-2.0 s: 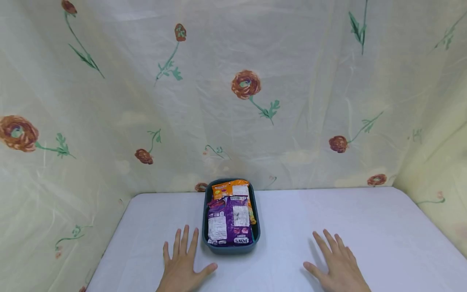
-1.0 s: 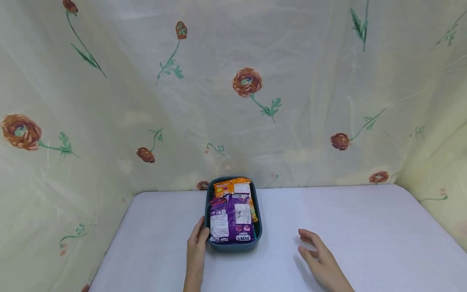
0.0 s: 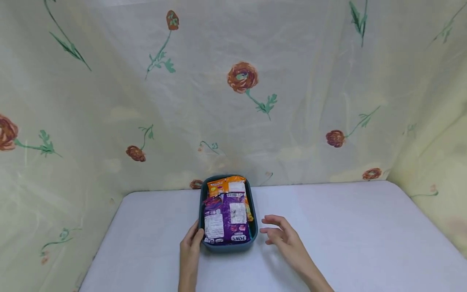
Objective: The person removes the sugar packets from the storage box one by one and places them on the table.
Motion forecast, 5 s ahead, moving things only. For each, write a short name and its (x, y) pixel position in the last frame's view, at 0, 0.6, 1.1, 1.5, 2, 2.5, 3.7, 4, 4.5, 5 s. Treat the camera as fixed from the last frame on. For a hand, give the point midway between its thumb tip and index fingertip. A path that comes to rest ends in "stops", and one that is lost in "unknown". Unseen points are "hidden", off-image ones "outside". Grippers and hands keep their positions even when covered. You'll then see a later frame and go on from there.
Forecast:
purple candy packet: (227, 217) (227, 217) (227, 217) (227, 217) (225, 218) (221, 217) (232, 212) (238, 208) (248, 204) (254, 201)
right hand: (273, 218) (257, 217) (248, 218) (246, 214) (246, 212) (240, 212) (253, 201) (260, 197) (269, 193) (276, 190)

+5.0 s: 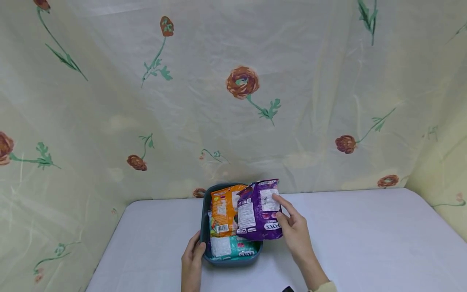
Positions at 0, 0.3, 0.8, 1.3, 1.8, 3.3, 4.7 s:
purple candy packet: (259, 211) (263, 210) (272, 209) (278, 209) (282, 211) (281, 222) (284, 222)
right hand: (281, 200) (286, 198) (294, 197) (299, 196) (303, 197) (301, 211) (296, 204)

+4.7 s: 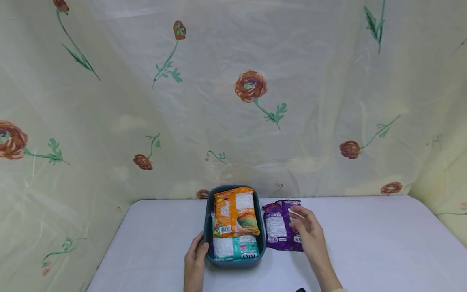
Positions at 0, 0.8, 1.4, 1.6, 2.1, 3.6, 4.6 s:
right hand: (299, 207) (277, 209) (268, 210) (264, 210) (260, 207) (245, 209) (249, 200)

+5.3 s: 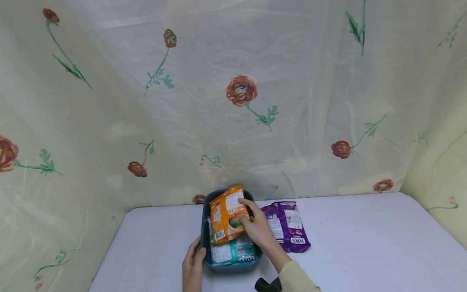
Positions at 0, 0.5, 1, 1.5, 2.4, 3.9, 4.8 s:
orange candy packet: (229, 215) (231, 216) (237, 220) (240, 219) (256, 213) (279, 208) (293, 205)
right hand: (247, 202) (250, 202) (258, 205) (260, 206) (276, 200) (298, 194) (312, 193)

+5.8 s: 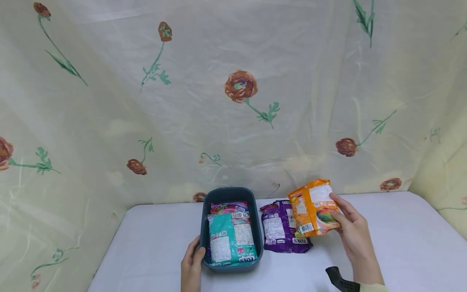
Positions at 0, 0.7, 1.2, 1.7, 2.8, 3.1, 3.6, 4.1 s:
orange candy packet: (314, 208) (320, 215) (321, 221) stops
right hand: (332, 195) (339, 203) (340, 211) (339, 216) (322, 195) (315, 194) (297, 195) (283, 198)

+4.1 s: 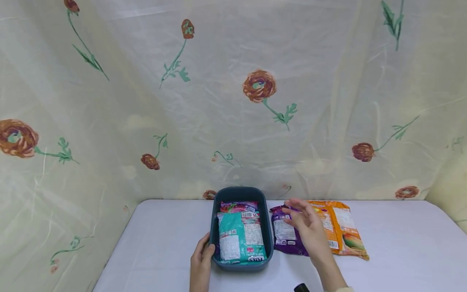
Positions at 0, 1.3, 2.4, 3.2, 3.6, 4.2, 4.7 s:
teal candy packet: (242, 237) (240, 237) (238, 232) (238, 233) (239, 232) (241, 230) (244, 225)
right hand: (295, 200) (255, 216) (250, 220) (249, 220) (252, 221) (258, 218) (265, 214)

